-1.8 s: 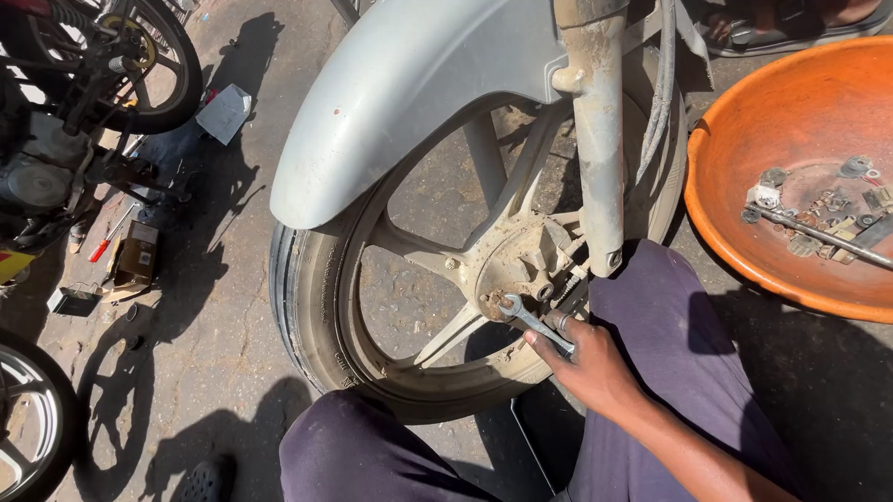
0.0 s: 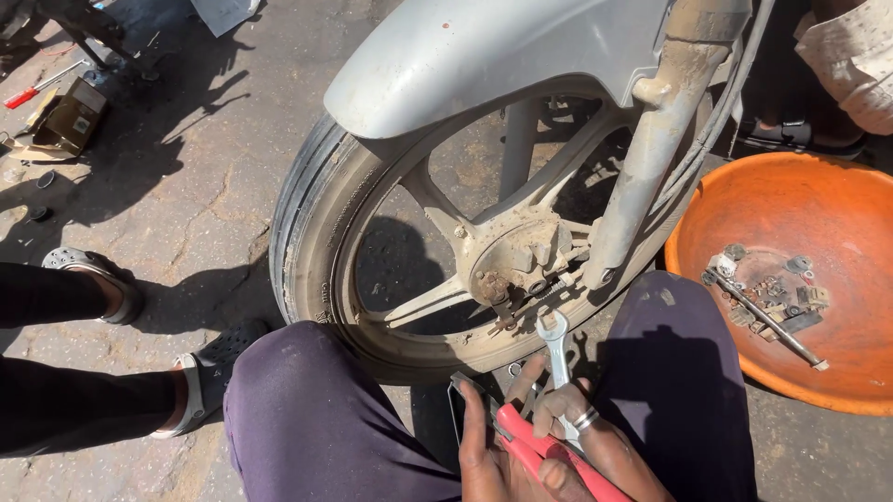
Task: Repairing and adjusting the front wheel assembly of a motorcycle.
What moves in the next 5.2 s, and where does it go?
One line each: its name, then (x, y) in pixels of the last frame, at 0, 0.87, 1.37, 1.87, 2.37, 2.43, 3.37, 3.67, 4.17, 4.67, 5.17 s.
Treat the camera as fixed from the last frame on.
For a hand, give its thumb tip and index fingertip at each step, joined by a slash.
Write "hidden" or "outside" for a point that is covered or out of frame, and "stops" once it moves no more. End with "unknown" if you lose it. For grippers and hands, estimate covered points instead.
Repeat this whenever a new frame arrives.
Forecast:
silver open-end wrench: (561, 374) hidden hidden (422, 390) (504, 391) (513, 389) (511, 387) (494, 377) (474, 367) (462, 370) (472, 369)
red-handled pliers: (530, 443) hidden hidden (491, 379) (554, 385) (550, 389) (537, 382) (536, 379) (522, 377) stops

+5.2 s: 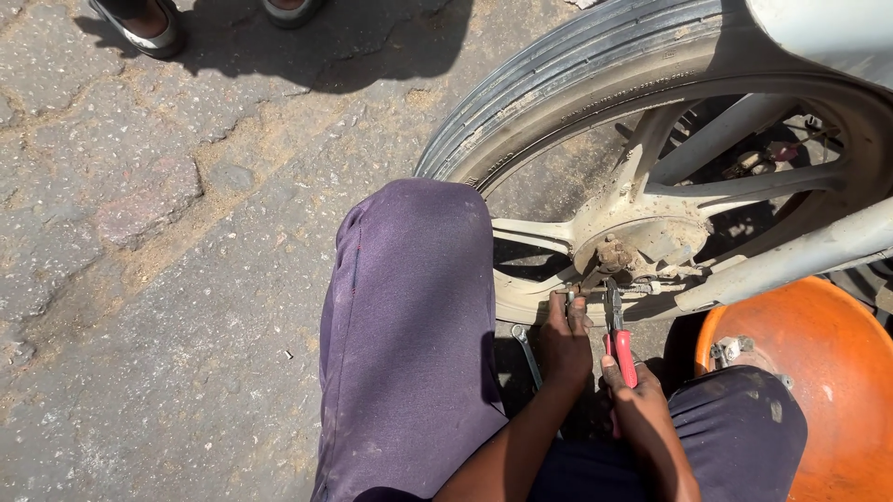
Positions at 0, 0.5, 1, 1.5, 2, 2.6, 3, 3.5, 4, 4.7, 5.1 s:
silver open-end wrench: (571, 305) (582, 321) (569, 315) (581, 308) (572, 303) (576, 313) (584, 287) (548, 323) (573, 297) stops
left hand: (581, 296)/(574, 298) (576, 299)/(585, 313) (567, 313)/(586, 310) (588, 311)/(580, 310) (575, 329)/(563, 290) (589, 330)/(573, 317) (571, 271)/(581, 263) (563, 316)/(568, 317) (573, 299)/(569, 306) (579, 311)/(562, 300) (574, 312)/(558, 299)

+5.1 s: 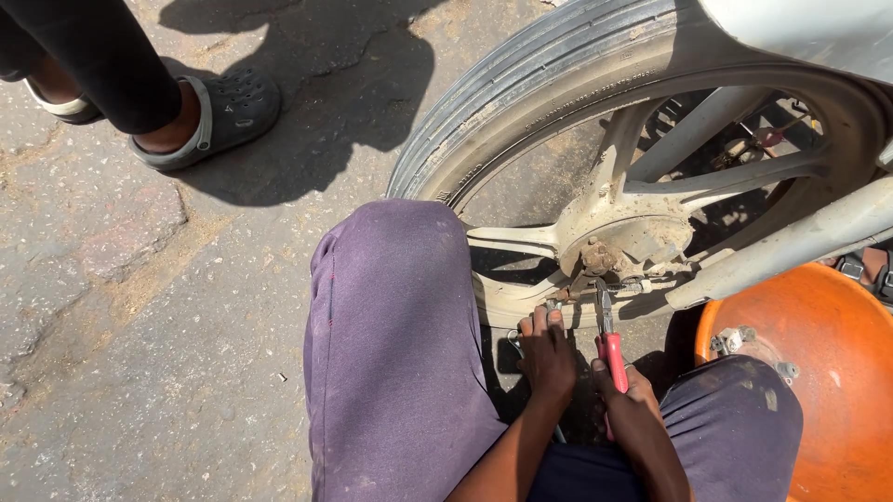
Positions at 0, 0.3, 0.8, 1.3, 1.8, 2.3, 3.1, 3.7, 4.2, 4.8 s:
silver open-end wrench: (551, 310) (542, 299) (567, 319) (554, 293) (557, 387) (557, 387) hidden hidden hidden hidden
red-handled pliers: (608, 340) (603, 339) (607, 338) (610, 337) (605, 332) (597, 343) (616, 359) stops
left hand: (558, 320)/(542, 307) (547, 302)/(536, 294) (560, 313)/(575, 311) (556, 275)/(566, 275) (622, 356)/(603, 326) (599, 297)/(712, 250) (631, 281)/(708, 263) (630, 269)/(701, 270) (626, 274)/(699, 266) (628, 264)/(701, 259)
right hand: (594, 362)/(593, 383) (588, 362)/(587, 383) (596, 359)/(592, 383) (599, 361)/(595, 380) (602, 365)/(592, 368) (586, 364)/(569, 345) (614, 297)/(570, 291) (607, 301)/(565, 287) (615, 300)/(573, 291) (593, 299)/(573, 294)

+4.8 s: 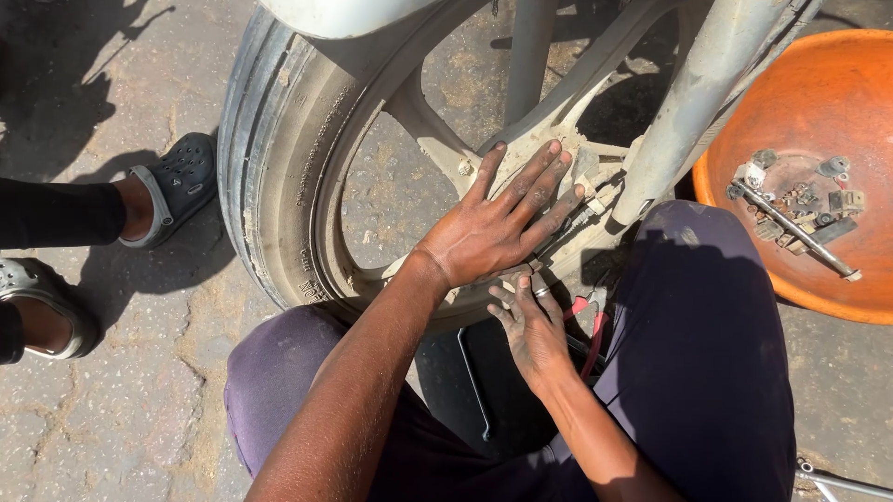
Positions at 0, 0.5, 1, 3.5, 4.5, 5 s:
left hand: (526, 232)/(584, 189) (530, 241)/(582, 193) (534, 247)/(584, 197) (527, 236)/(568, 198) (521, 241)/(561, 211) (523, 257)/(558, 209)

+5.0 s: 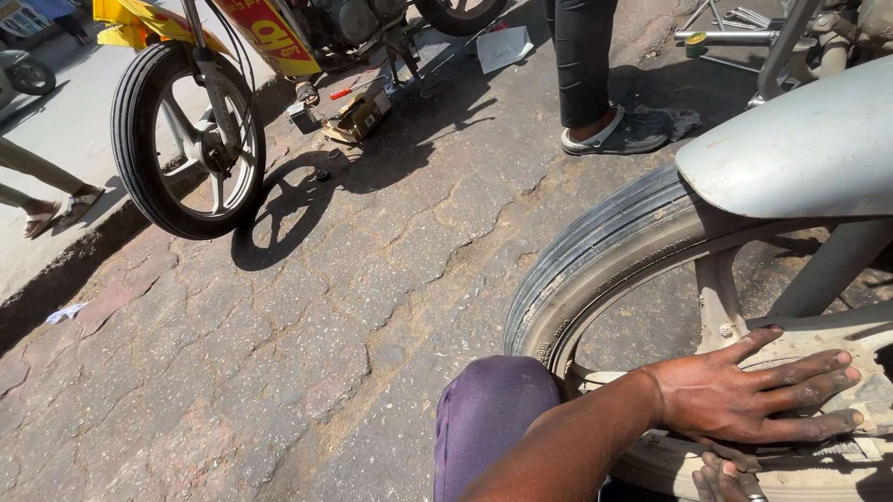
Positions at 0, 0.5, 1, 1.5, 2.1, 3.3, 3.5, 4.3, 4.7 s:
left hand: (773, 449)/(842, 427) (776, 448)/(845, 431) (811, 464)/outside (787, 471)/(891, 427) (797, 459)/(889, 435) (781, 441)/outside (743, 439)/outside (792, 427)/(755, 441) (772, 406)/(747, 435)
right hand: (730, 461)/(721, 450) (726, 461)/(719, 450) (760, 477)/(738, 460) (751, 464)/(718, 450) (728, 469)/(726, 461) (746, 453)/(726, 431) (773, 454)/(729, 437) outside outside

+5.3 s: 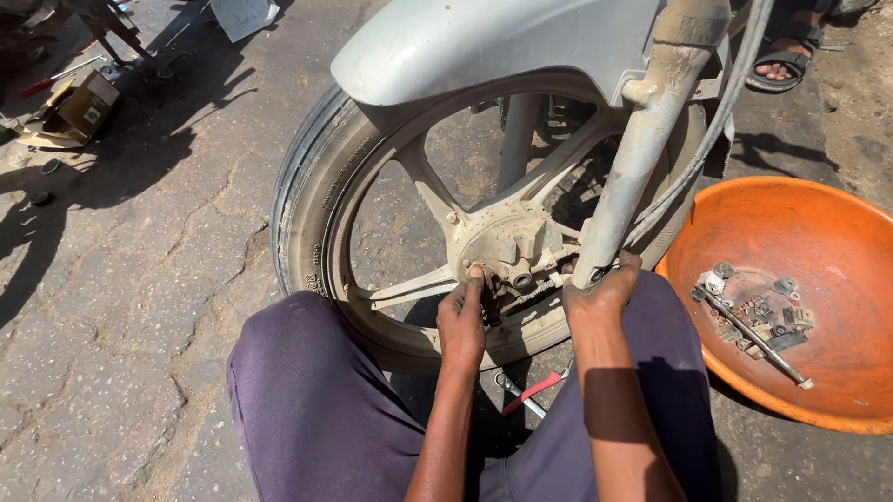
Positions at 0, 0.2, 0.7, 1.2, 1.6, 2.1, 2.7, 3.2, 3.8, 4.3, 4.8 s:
left hand: (478, 270)/(487, 292) (478, 269)/(485, 287) (472, 272)/(484, 287) (482, 273)/(492, 287) (487, 273)/(469, 286) (470, 266)/(474, 278) (466, 273)/(487, 295) (471, 272)/(494, 295) (461, 273)/(494, 288) (495, 287)/(506, 214) (498, 288)/(546, 257)
right hand: (621, 249)/(602, 240) (629, 238)/(603, 218) (638, 222)/(597, 211) (629, 221)/(583, 213) (627, 224)/(586, 214) (633, 224)/(607, 231) (626, 252)/(580, 231) (627, 243)/(591, 229) (612, 241)/(585, 221) (518, 298)/(493, 285) (509, 299)/(516, 298)

